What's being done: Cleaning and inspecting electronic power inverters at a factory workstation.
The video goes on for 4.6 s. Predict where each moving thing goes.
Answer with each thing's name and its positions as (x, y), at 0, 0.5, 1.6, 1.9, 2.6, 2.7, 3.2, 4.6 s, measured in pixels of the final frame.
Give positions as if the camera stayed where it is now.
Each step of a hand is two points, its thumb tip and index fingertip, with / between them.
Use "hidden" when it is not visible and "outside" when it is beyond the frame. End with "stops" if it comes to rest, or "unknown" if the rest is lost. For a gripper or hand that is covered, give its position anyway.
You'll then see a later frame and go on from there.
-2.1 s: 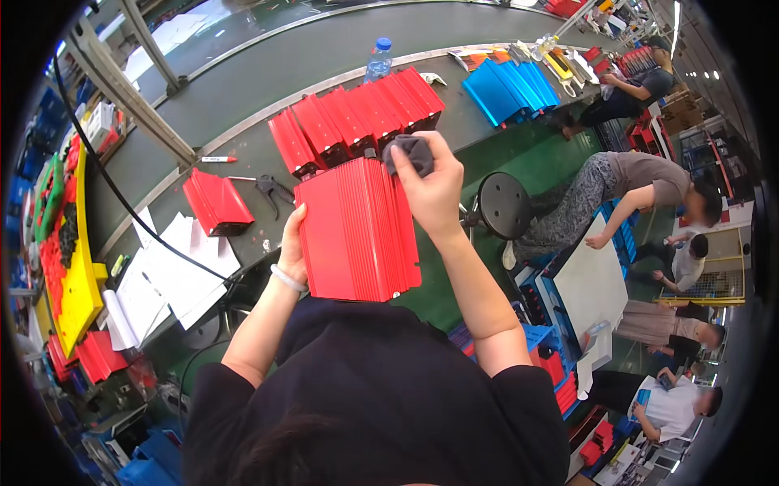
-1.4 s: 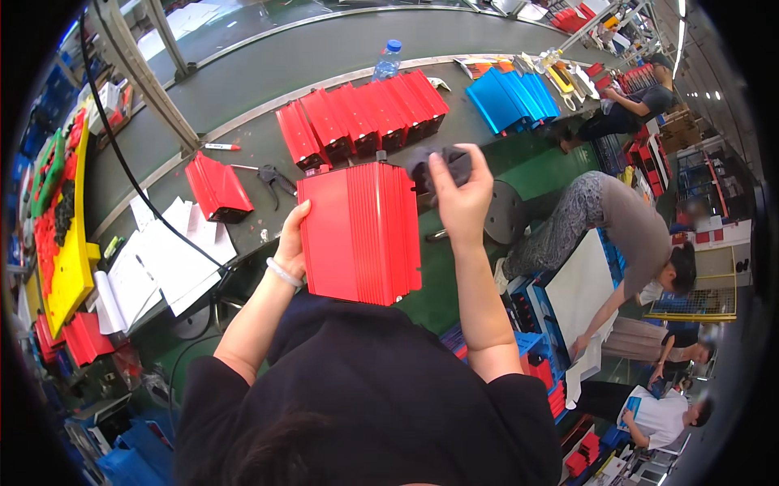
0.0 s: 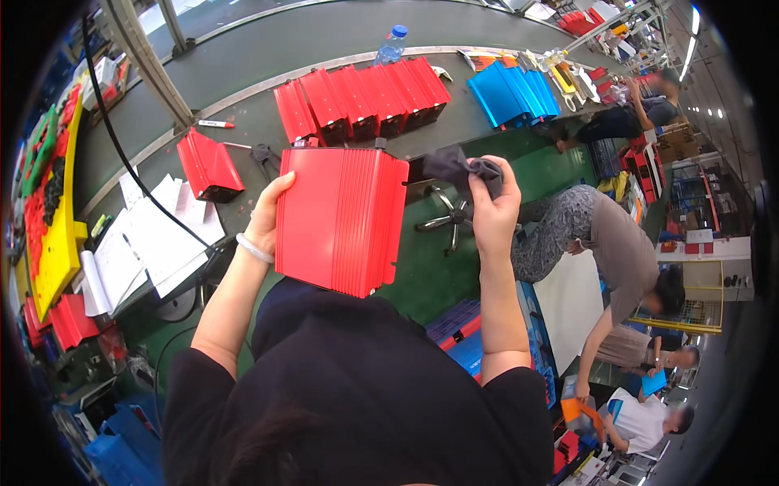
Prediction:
red power inverter: (340, 220) (334, 210) (329, 185) (328, 186) (279, 237) (257, 262) (218, 273) (290, 388)
dark gray cloth: (464, 171) (399, 176) (378, 239) (376, 238) (350, 216) (324, 217) hidden hidden
black air blow gun: (263, 156) (263, 156) (263, 156) (263, 156) (263, 156) (263, 156) (263, 156) (322, 317)
left hand: (289, 175)/(315, 177) (287, 169)/(312, 173) (274, 178)/(316, 179) (270, 180)/(314, 182) (239, 231)/(242, 221) (235, 259)/(219, 245) (215, 287)/(184, 276) (259, 402)/(263, 387)
right hand: (465, 179)/(466, 167) (412, 205)/(403, 195) (383, 221)/(380, 209) (380, 222)/(377, 209) (346, 192)/(344, 196) (314, 189)/(309, 184) (294, 172)/(299, 156) (343, 302)/(336, 297)

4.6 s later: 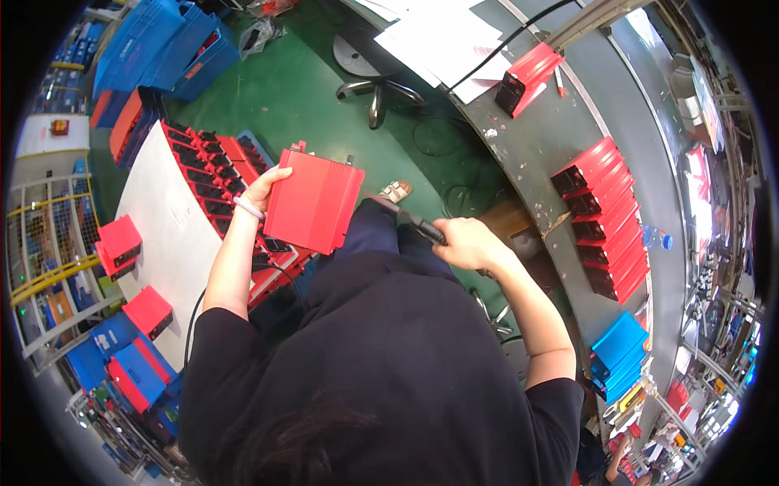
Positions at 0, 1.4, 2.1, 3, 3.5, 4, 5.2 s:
red power inverter: (313, 200) (342, 170) (342, 175) (330, 167) (335, 171) (340, 160) (406, 162)
black air blow gun: (428, 231) (403, 196) (399, 198) (409, 226) (422, 214) (553, 168) (556, 142)
left hand: (289, 167)/(305, 168) (357, 183)/(334, 159) (353, 186)/(331, 167) (298, 155)/(309, 160) (302, 158)/(314, 163) (298, 152)/(319, 156) (366, 135)/(375, 133)
right hand: (441, 248)/(440, 238) (421, 221)/(428, 210) (417, 221)/(420, 211) (428, 241)/(430, 230) (443, 239)/(445, 226) (541, 180)/(540, 165) (552, 150)/(560, 151)

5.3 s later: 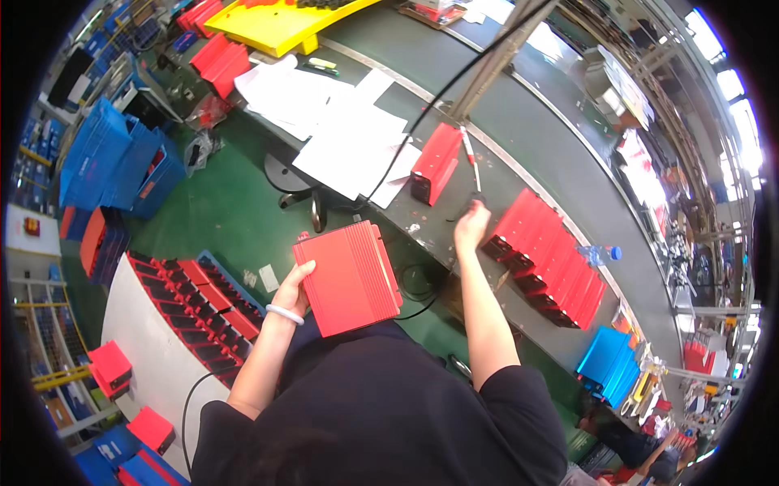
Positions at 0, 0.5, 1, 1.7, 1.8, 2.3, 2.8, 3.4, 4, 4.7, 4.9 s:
red power inverter: (348, 278) (416, 264) (478, 208) (477, 195) (482, 204) (538, 306) (500, 364) (433, 189) (447, 178) (454, 176) (454, 176)
red power inverter: (436, 163) (436, 163) (436, 163) (428, 165) (427, 166) (455, 199) (457, 266) (316, 234) (360, 234) (383, 244) (388, 255)
dark gray cloth: hidden hidden hidden hidden hidden hidden hidden hidden hidden (417, 264) (440, 269)
left hand: (310, 263)/(319, 255) (397, 233)/(407, 226) (436, 175)/(410, 125) (424, 169)/(401, 130) (418, 167)/(397, 129) (422, 173)/(436, 141) (426, 231)/(449, 191) (262, 234)/(285, 211) (308, 236)/(327, 202) (338, 249)/(360, 209) (349, 263)/(371, 218)
right hand: (468, 210)/(469, 205) (443, 273)/(446, 251) (480, 216)/(507, 220) (470, 201)/(500, 210) (475, 214)/(505, 220) (534, 338)/(560, 330) (493, 378)/(518, 373) (423, 192)/(455, 190) (436, 171)/(470, 170) (423, 262)/(433, 247) (452, 255)/(465, 247)

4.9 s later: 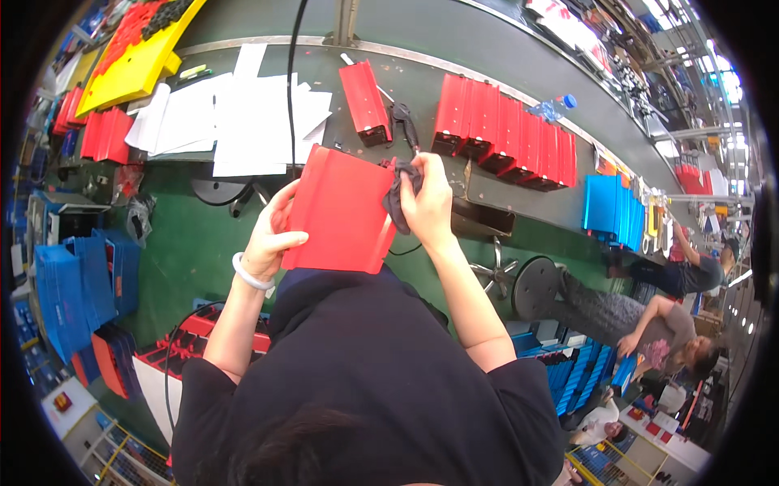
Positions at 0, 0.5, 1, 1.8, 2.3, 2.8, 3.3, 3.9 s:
red power inverter: (341, 210) (371, 217) (390, 190) (416, 189) (363, 171) (320, 175) (305, 154) (317, 100)
dark gray cloth: (400, 196) (451, 194) (452, 185) (395, 185) (417, 273) hidden hidden hidden
left hand: (308, 239)/(307, 183) (332, 233)/(336, 181) (352, 205)/(356, 160) (370, 196)/(370, 159) (338, 190)/(330, 142) (311, 193)/(290, 156) (295, 162)/(285, 129) (327, 107)/(306, 88)
right hand: (406, 176)/(414, 162) (456, 201)/(465, 196) (443, 215)/(444, 208) (386, 194)/(393, 182) (429, 251)/(424, 241) (381, 116)/(392, 116) (374, 105)/(377, 114) (373, 111)/(377, 118)

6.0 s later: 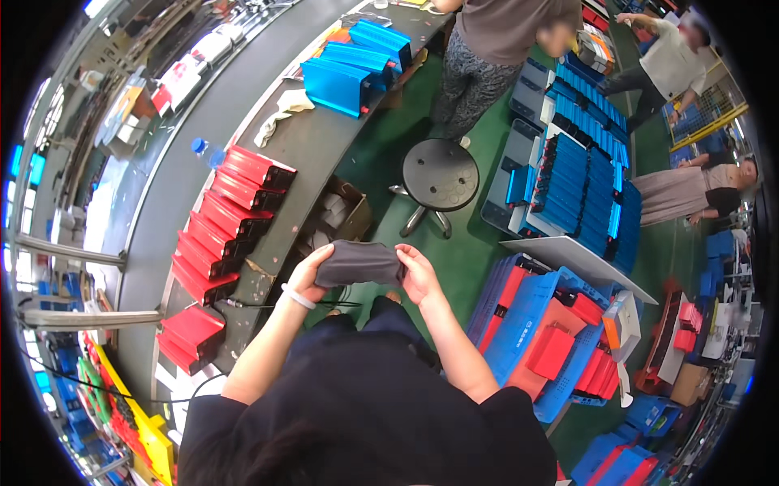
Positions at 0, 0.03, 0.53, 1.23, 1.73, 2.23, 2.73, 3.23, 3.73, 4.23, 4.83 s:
dark gray cloth: (360, 264) (362, 263) (507, 255) (506, 218) (496, 212) (480, 201) (477, 207) (334, 276) (281, 294) (242, 279) hidden
left hand: (329, 244)/(338, 242) (331, 244)/(340, 241) (331, 271)/(338, 273) (332, 256)/(340, 259) (329, 251)/(333, 258) (318, 254)/(323, 258) (310, 263)/(318, 266) (324, 273)/(331, 267) (255, 304)/(264, 307) (222, 305)/(231, 302) (227, 329)/(232, 323)
right hand: (399, 246)/(396, 242) (400, 247)/(397, 243) (516, 251)/(510, 244) (518, 228)/(512, 219) (508, 210)/(501, 203) (492, 194)/(485, 188) (492, 196)/(478, 190) (352, 264)/(347, 257) (292, 271)/(287, 271) (229, 272)/(235, 259) (210, 255)/(218, 253)

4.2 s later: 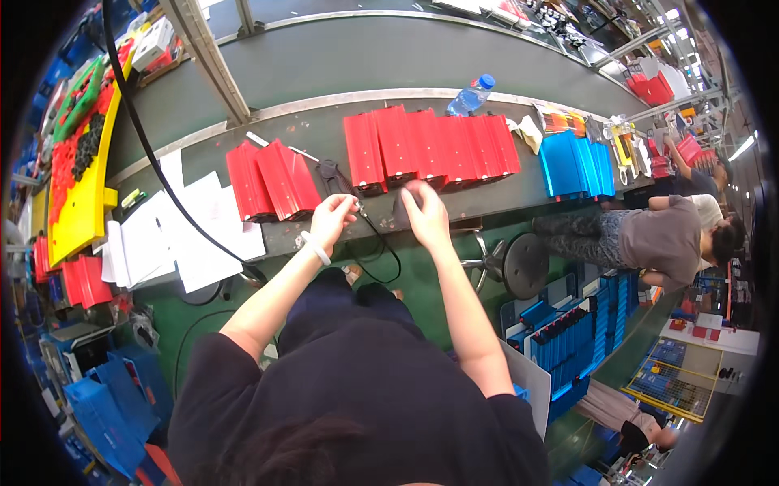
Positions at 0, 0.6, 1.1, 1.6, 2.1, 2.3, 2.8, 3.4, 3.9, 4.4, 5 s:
red power inverter: (364, 152) (369, 151) (398, 265) (382, 306) (378, 310) (384, 306) (384, 308) (345, 310) (286, 323) (251, 310) (234, 338)
dark gray cloth: (402, 208) hidden hidden (434, 256) (390, 266) (388, 256) (399, 269) (434, 266) hidden hidden hidden
black air blow gun: (330, 173) (330, 173) (330, 173) (330, 173) (330, 173) (330, 173) (330, 173) (330, 173) (336, 170) (354, 170) (305, 342)
left hand: (349, 198)/(355, 204) (329, 221)/(333, 219) (362, 274)/(370, 204) (370, 310)/(360, 278) (372, 316)/(359, 277) (369, 311)/(354, 271) (365, 308)/(359, 279) (323, 312)/(319, 289) (261, 334)/(262, 320) (224, 334)/(237, 317) (218, 365)/(230, 349)
right hand: (403, 192)/(412, 187) (388, 153)/(395, 161) (432, 254)/(431, 253) (433, 262)/(432, 231) (394, 265)/(387, 253) (381, 258)/(383, 244) (395, 271)/(408, 263) (427, 262)/(428, 255) (349, 188)/(360, 173) (365, 189)/(374, 172) (338, 339)/(320, 322)

